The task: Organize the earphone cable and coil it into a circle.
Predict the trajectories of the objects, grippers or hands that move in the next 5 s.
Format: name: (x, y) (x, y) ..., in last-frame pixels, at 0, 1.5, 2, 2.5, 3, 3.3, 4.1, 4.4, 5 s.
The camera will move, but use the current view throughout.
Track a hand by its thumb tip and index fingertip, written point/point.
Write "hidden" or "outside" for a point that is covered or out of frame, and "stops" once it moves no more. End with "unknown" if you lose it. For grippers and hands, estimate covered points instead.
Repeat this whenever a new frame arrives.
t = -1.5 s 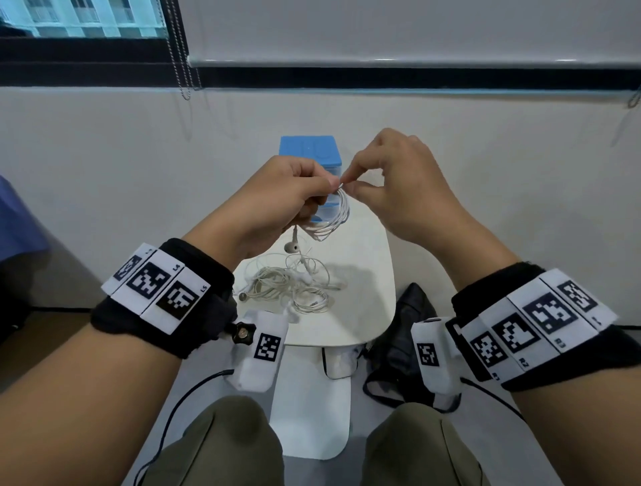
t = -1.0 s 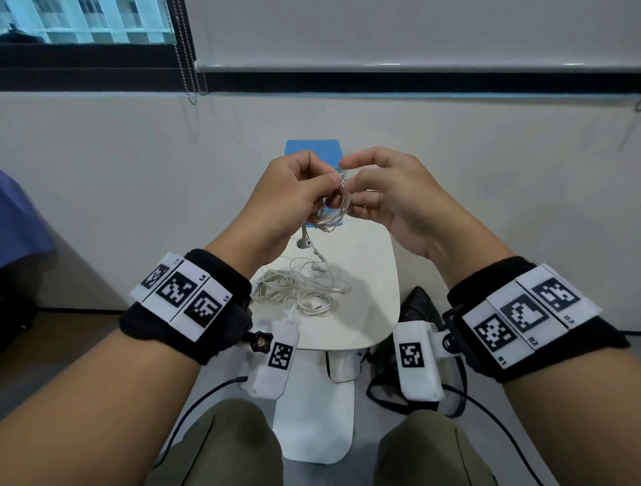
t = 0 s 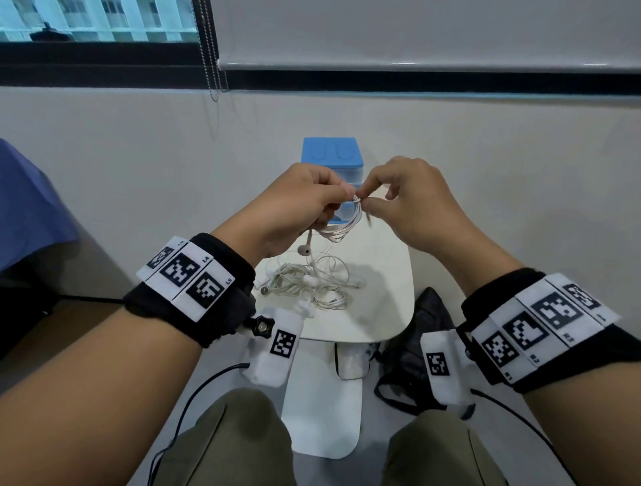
white earphone cable: (340, 220) (368, 216) (379, 204) (359, 223) (373, 218) (377, 237) (367, 242) stops
white earphone cable: (329, 272) (329, 272) (329, 272) (329, 272) (329, 272) (329, 272) (329, 272) (334, 266) (351, 174)
left hand: (349, 195)/(346, 202) (362, 209)/(367, 209) (373, 191)/(377, 194) (358, 214)/(364, 216) (362, 209)/(361, 213) (362, 227)/(365, 222) (311, 253)/(329, 247) (321, 266)/(324, 254) (299, 117)/(299, 131)
right hand: (362, 202)/(359, 202) (382, 218)/(381, 214) (386, 207)/(385, 208) (367, 220)/(366, 214) (388, 220)/(388, 217) (395, 238)/(396, 237) (365, 221)/(363, 227) (341, 241)/(347, 249) (546, 17)/(536, 16)

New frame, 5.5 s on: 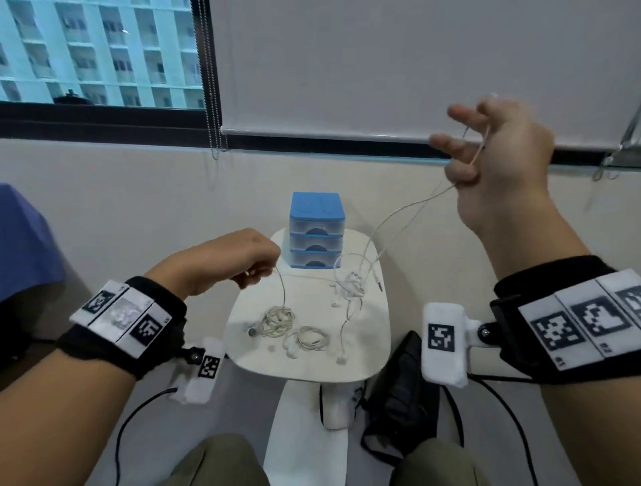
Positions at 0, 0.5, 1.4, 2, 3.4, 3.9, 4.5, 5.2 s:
white earphone cable: (373, 251) (329, 256) (368, 289) (317, 298) (295, 301) (307, 294) (309, 285) (318, 268)
left hand: (272, 265)/(261, 269) (314, 282)/(305, 313) (255, 323)/(247, 346) (294, 308)/(300, 330) (289, 264)/(308, 265) (307, 268)/(332, 274) (311, 254)/(335, 262) (317, 228)/(333, 229)
right hand: (487, 110)/(478, 108) (358, 203)/(358, 214) (459, 236)/(465, 253) (337, 291)/(339, 316) (307, 331)/(316, 353) (331, 275)/(329, 292) (334, 263)/(339, 282) (327, 295)/(337, 315)

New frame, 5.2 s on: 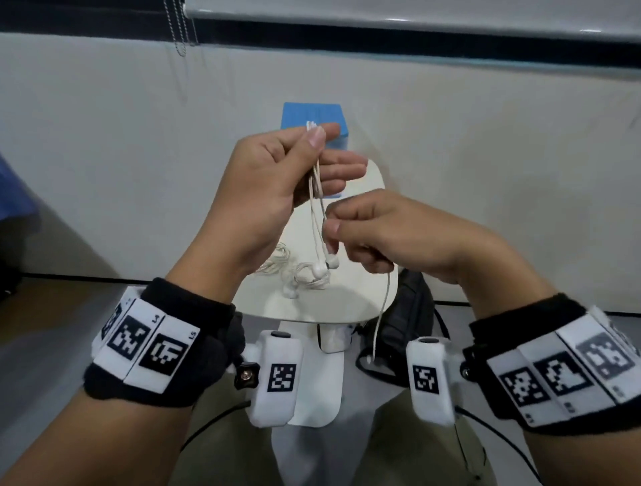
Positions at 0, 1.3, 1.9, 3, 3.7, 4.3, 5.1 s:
white earphone cable: (317, 195) (289, 197) (308, 210) (307, 193) (317, 207) (306, 207) (311, 195)
left hand: (316, 136)/(339, 138) (322, 141)/(324, 198) (313, 181)/(316, 185) (318, 159)/(311, 171) (321, 179)/(323, 189) (311, 179)/(309, 179) (318, 177)/(331, 173)
right hand: (330, 229)/(342, 253) (309, 171)/(322, 192) (338, 178)/(335, 183) (344, 181)/(326, 148) (360, 170)/(349, 176) (323, 196)/(334, 162) (325, 208)/(318, 154)

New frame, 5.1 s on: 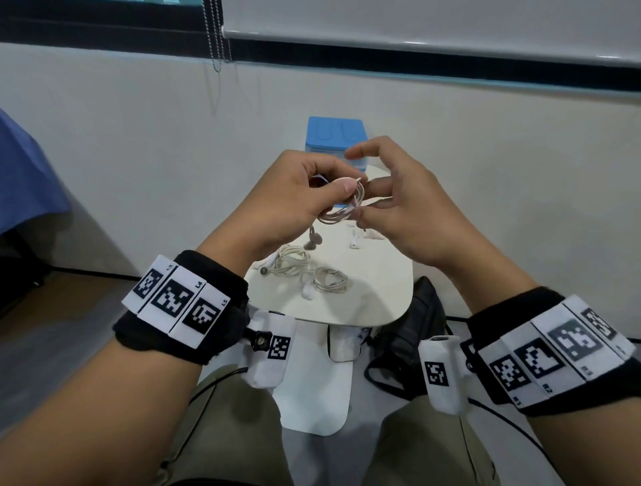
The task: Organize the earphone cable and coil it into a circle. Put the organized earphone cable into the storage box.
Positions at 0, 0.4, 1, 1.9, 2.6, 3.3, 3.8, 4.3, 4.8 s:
white earphone cable: (365, 234) (365, 234) (365, 234) (365, 234) (365, 234) (365, 234) (372, 226) (387, 212) (380, 95)
white earphone cable: (340, 201) (336, 210) (333, 207) (321, 229) stops
translucent plastic drawer: (341, 158) (341, 158) (341, 158) (341, 158) (331, 153) (334, 178) stops
left hand: (346, 185)/(358, 183) (343, 188)/(349, 191) (323, 198)/(328, 186) (315, 202)/(313, 204) (334, 149)/(340, 160) (313, 144)/(307, 139) (305, 151)/(317, 135) stops
right hand: (351, 214)/(348, 165) (354, 230)/(344, 185) (352, 204)/(350, 196) (342, 206)/(346, 205) (357, 146)/(358, 161) (372, 149)/(357, 151) (381, 216)/(367, 214) (394, 200)/(391, 204) (394, 86)/(389, 91)

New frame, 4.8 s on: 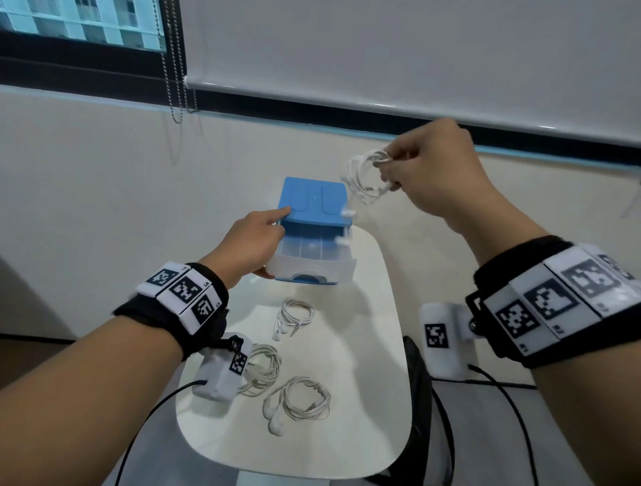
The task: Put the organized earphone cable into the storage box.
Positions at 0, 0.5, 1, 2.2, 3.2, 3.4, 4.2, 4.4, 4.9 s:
white earphone cable: (369, 176) (326, 229) (353, 227) (305, 247) (305, 231) (305, 231) hidden hidden hidden
translucent plastic drawer: (311, 267) (311, 267) (311, 267) (311, 267) (306, 250) (307, 241) (309, 234) stops
translucent plastic drawer: (314, 255) (314, 255) (314, 255) (314, 255) (314, 255) (314, 255) (323, 252) (327, 257) (305, 286)
left hand: (274, 230)/(290, 205) (274, 229)/(290, 204) (274, 229)/(290, 205) (274, 234)/(291, 222) (277, 222)/(291, 201) (275, 223)/(291, 202) (311, 243)/(300, 244) (312, 242)/(294, 249) (286, 245)/(287, 207)
right hand: (384, 165)/(378, 171) (350, 217)/(345, 218) (383, 218)/(372, 215) (326, 232)/(333, 222) (312, 242)/(314, 206) (317, 235)/(320, 208) (332, 228)/(324, 206) (331, 229)/(322, 213) (330, 233)/(323, 217)

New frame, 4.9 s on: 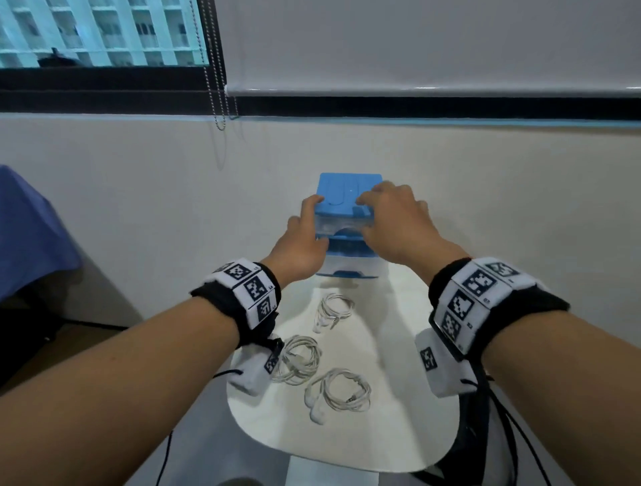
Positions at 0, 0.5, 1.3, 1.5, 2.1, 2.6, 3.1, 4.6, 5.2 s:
white earphone cable: (335, 309) (328, 309) (351, 256) (353, 214) (351, 266) (348, 263) hidden hidden hidden
translucent plastic drawer: (350, 264) (350, 264) (350, 264) (350, 264) (350, 264) (350, 264) (336, 250) (346, 248) (346, 248)
translucent plastic drawer: (355, 269) (355, 269) (355, 269) (355, 269) (355, 269) (355, 269) (355, 269) (353, 283) (349, 307)
left hand: (322, 239)/(322, 201) (316, 253)/(328, 201) (313, 256)/(323, 201) (314, 260)/(325, 203) (317, 262)/(328, 202) (317, 249)/(329, 204) (314, 246)/(328, 204) (330, 285)/(334, 277) (332, 297)/(327, 298)
right hand: (366, 225)/(359, 209) (352, 326)/(339, 310) (364, 237)/(366, 237) (373, 200)/(378, 202) (363, 251)/(368, 247) (346, 282)/(348, 267) (348, 254)/(351, 197) (365, 239)/(359, 195) (374, 230)/(358, 193)

